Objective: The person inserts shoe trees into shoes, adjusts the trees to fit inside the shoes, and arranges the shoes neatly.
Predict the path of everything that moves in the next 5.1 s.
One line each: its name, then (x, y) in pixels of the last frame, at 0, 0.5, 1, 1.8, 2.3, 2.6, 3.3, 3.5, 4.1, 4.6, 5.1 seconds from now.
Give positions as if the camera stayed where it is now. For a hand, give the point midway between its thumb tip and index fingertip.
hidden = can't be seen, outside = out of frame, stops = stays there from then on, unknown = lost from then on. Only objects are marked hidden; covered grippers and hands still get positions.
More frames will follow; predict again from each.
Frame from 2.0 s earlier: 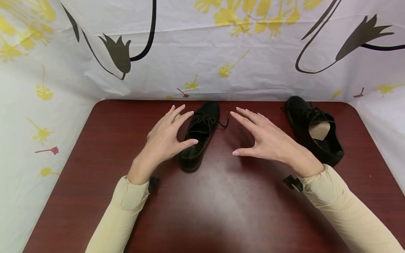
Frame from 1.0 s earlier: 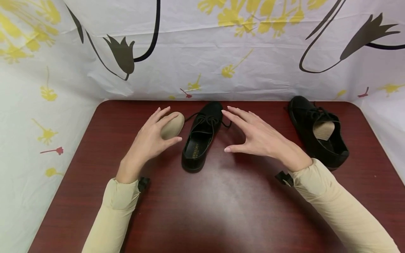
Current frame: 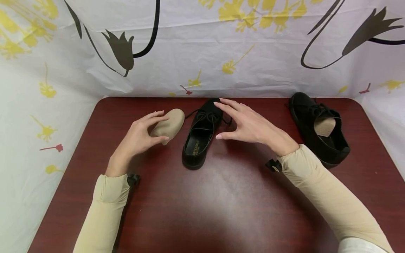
beige shoe tree: (168, 126) (168, 126) (168, 126) (170, 125) (170, 125) (170, 125) (172, 127) (170, 128) (171, 130) (175, 131) (176, 133)
left hand: (172, 129) (170, 131) (171, 133) (171, 130) (170, 129) (171, 129) (174, 131) (173, 131) (173, 134) (176, 136) (177, 137)
right hand: (219, 121) (218, 121) (215, 124) (212, 124) (211, 123) unknown

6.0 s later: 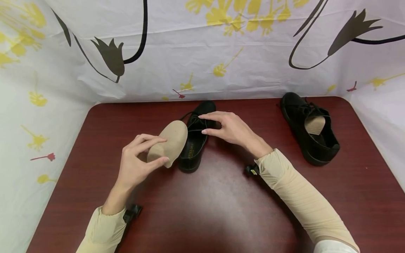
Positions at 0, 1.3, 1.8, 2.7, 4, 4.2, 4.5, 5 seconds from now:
beige shoe tree: (168, 143) (177, 154) (181, 154) (185, 152) (190, 147) (190, 146) stops
left hand: (171, 150) (179, 159) (183, 159) (189, 156) (195, 149) (195, 149) (196, 146) (196, 141)

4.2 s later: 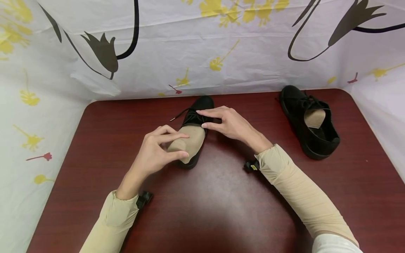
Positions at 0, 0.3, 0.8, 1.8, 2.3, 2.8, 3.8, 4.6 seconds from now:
beige shoe tree: (187, 143) (188, 141) (187, 140) (189, 137) (191, 135) (192, 135) (192, 132) (193, 131)
left hand: (192, 146) (193, 143) (193, 138) (195, 132) (198, 129) (194, 128) (195, 123) (195, 118)

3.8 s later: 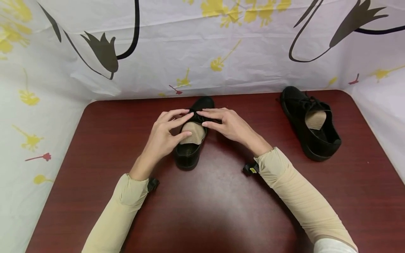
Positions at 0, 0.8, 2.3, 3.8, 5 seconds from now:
black lace-up shoe: (194, 132) (194, 133) (194, 132) (196, 132) (213, 126)
beige shoe tree: (192, 133) (194, 132) (193, 130) (195, 129) (213, 124)
left hand: (196, 124) (196, 118) (198, 116) (198, 124) (215, 118)
right hand: (204, 118) (205, 117) (208, 117) (205, 124) (223, 116)

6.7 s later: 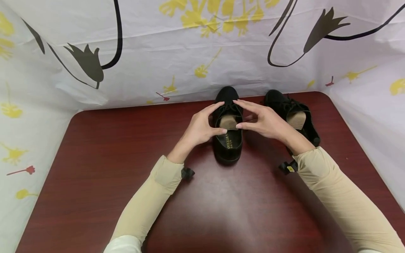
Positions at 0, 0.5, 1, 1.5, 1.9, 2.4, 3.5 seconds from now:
black lace-up shoe: (228, 126) (238, 125) (243, 126) (251, 125) (255, 125) (259, 127) (263, 127)
beige shoe tree: (228, 122) (240, 124) (245, 125) (252, 125) (257, 124) (260, 125) (266, 125)
left hand: (229, 116) (238, 115) (242, 117) (251, 115) (255, 115) (258, 115) (263, 116)
right hand: (239, 113) (247, 114) (250, 111) (258, 111) (262, 110) (263, 111) (268, 103)

